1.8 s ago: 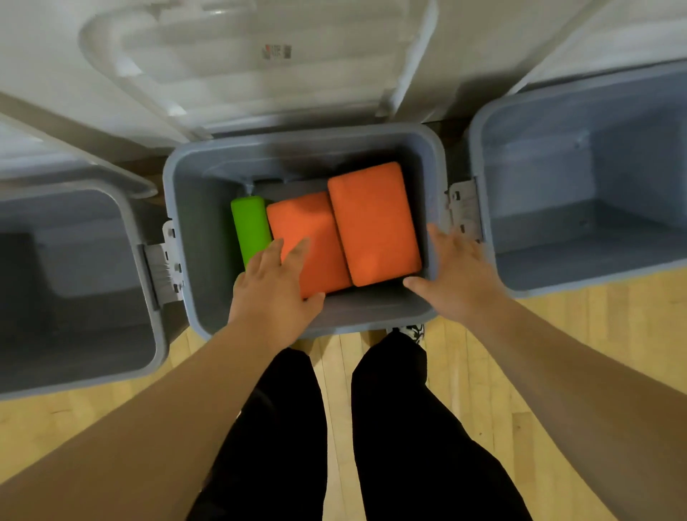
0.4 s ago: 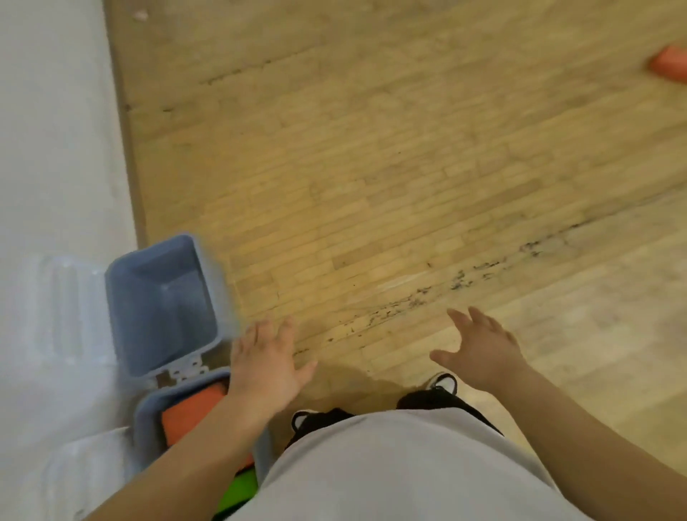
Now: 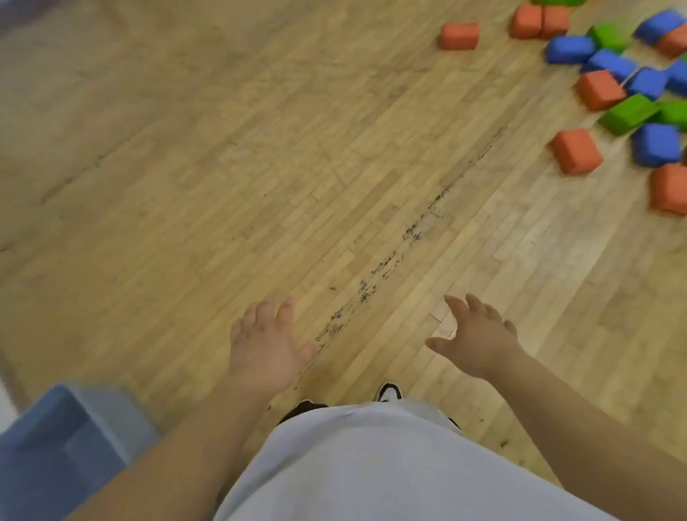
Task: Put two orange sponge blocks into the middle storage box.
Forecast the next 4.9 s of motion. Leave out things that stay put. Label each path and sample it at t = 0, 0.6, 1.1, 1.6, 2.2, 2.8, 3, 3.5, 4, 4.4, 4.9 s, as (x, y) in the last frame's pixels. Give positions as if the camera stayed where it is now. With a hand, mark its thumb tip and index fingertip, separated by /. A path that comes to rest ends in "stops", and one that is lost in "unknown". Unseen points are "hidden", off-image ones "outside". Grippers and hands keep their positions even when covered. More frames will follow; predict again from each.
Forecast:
orange sponge block: (526, 21) (526, 21) (526, 21) (526, 21) (526, 21) (526, 21) (526, 21) (526, 21) (526, 21) (529, 21) outside
orange sponge block: (555, 21) (555, 21) (555, 21) (555, 21) (555, 21) (555, 21) (555, 21) (555, 21) (555, 21) (555, 25) outside
left hand: (316, 336)/(289, 290) (381, 180)/(368, 146) (411, 50)/(405, 24) outside outside outside outside outside outside (535, 25)/(525, 12) outside
right hand: (426, 335)/(449, 292) (452, 207)/(484, 185) (458, 65)/(490, 47) outside outside outside outside outside outside (557, 24)/(573, 20) outside

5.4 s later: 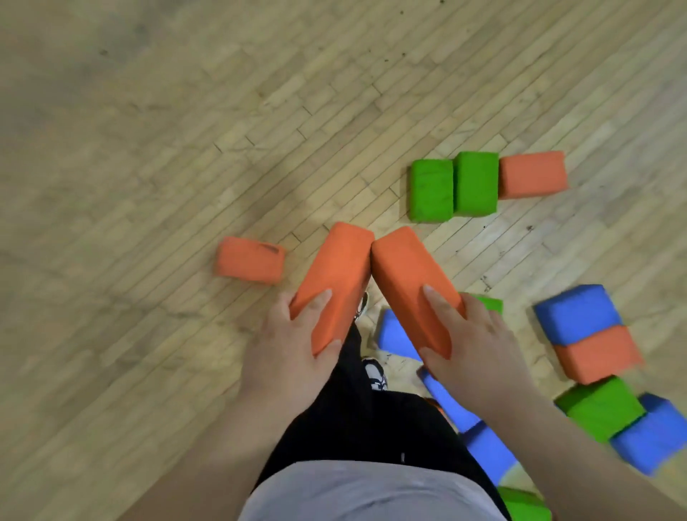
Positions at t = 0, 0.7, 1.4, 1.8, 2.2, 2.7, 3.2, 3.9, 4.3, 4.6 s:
orange sponge block: (335, 285) outside outside outside outside outside outside outside outside outside
orange sponge block: (416, 290) outside outside outside outside outside outside outside outside outside
left hand: (338, 339)/(321, 285) outside outside outside outside unknown
right hand: (424, 352)/(431, 287) outside outside outside outside unknown

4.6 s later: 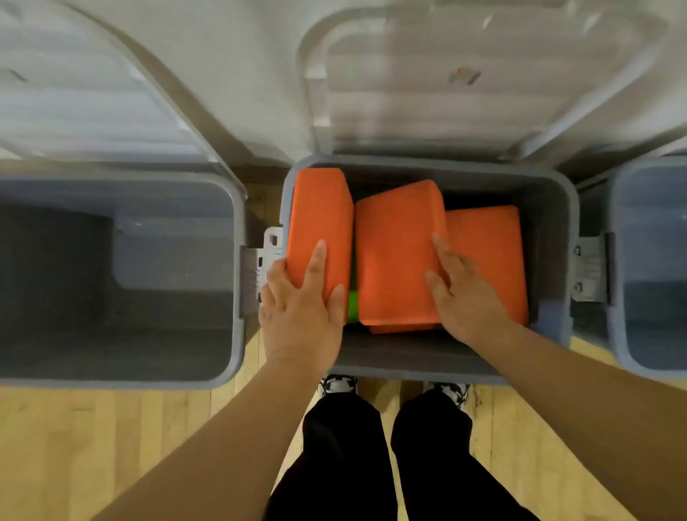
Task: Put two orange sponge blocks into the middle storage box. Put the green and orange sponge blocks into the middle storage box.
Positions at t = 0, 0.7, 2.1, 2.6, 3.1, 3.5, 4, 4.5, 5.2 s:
orange sponge block: (320, 242) (340, 268) (340, 268) hidden hidden hidden hidden hidden hidden
orange sponge block: (400, 255) (413, 274) hidden hidden hidden hidden hidden hidden hidden
left hand: (339, 283)/(314, 238) (362, 349)/(329, 285) unknown
right hand: (432, 270)/(440, 231) (448, 333)/(470, 254) unknown

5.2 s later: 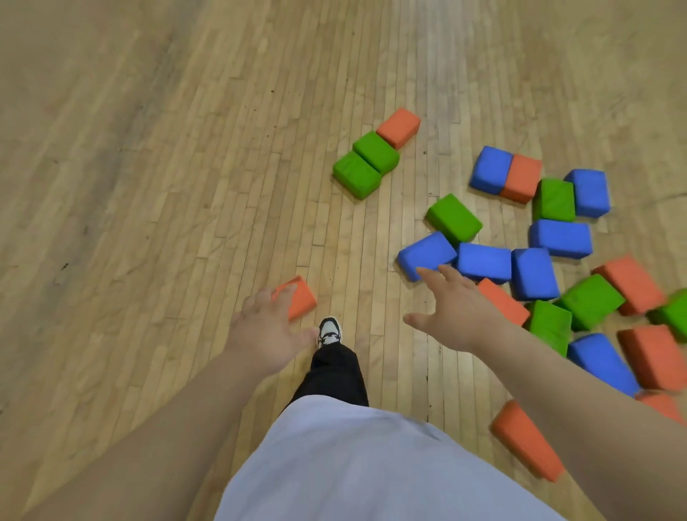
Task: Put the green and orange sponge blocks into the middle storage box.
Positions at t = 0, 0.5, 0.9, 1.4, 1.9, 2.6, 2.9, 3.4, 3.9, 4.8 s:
green sponge block: (377, 153) (377, 153) (377, 153) (377, 153) (377, 153) (375, 140) (356, 98) (224, 39) (125, 131) outside
orange sponge block: (398, 128) (398, 128) (398, 128) (398, 128) (398, 128) (405, 125) (392, 82) (251, 3) (79, 63) outside
left hand: (317, 323)/(290, 281) (310, 133)/(294, 106) (338, 53)/(319, 37) (352, 27)/(342, 18) (366, 105)/(354, 99) (372, 133)/(364, 129) (356, 93)/(342, 88) (225, 36)/(193, 35) (109, 118)/(66, 146) outside
right hand: (406, 314)/(421, 265) (380, 131)/(400, 105) (397, 57)/(412, 43) (399, 30)/(407, 19) (393, 102)/(381, 89) (395, 130)/(382, 123) (377, 86)/(369, 75) (237, 16)/(210, 13) (93, 91)/(27, 94) outside

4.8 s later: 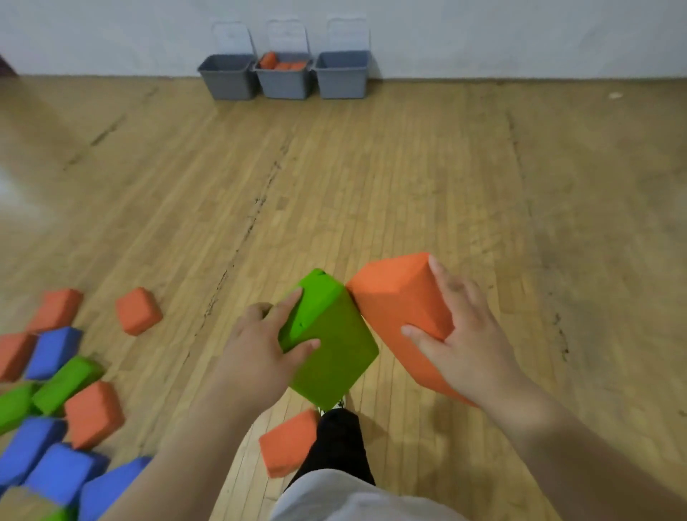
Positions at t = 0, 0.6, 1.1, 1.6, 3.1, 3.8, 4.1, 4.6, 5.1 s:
green sponge block: (327, 338) (260, 169) (253, 85) (218, 47) outside outside outside (268, 38) (281, 59)
orange sponge block: (415, 322) (301, 131) (293, 66) (250, 27) outside outside (278, 1) (289, 47) (295, 55)
left hand: (314, 334)/(291, 282) (244, 145)/(239, 135) (244, 64)/(232, 55) (209, 29)/(200, 24) outside outside outside (267, 32)/(268, 35) (285, 53)/(286, 53)
right hand: (405, 327)/(442, 253) (302, 127)/(325, 79) (290, 62)/(300, 28) (249, 23)/outside outside outside outside (293, 41)/(300, 41) (292, 57)/(300, 52)

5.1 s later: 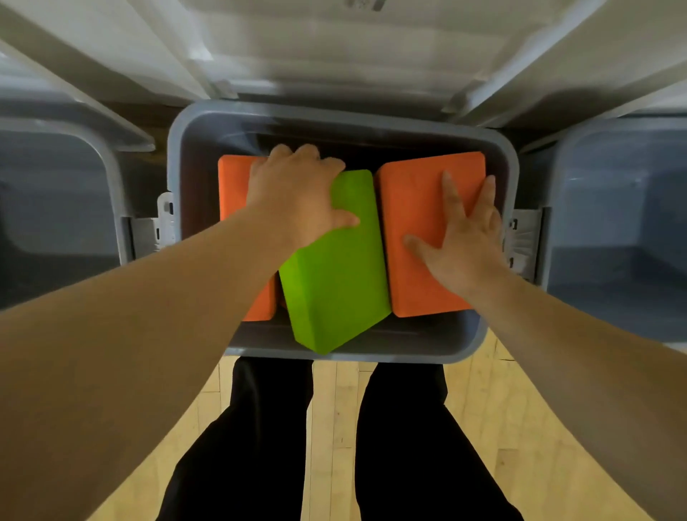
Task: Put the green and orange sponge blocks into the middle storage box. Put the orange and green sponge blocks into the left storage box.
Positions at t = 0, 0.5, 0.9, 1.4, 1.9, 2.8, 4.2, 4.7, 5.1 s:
green sponge block: (335, 261) (316, 252) (310, 267) (310, 267) (310, 267) hidden hidden hidden hidden
left hand: (358, 211)/(341, 151) (328, 221)/(316, 160) (314, 321)/(284, 245) unknown
right hand: (406, 239)/(451, 171) (390, 276)/(423, 210) (365, 314)/(401, 229) unknown

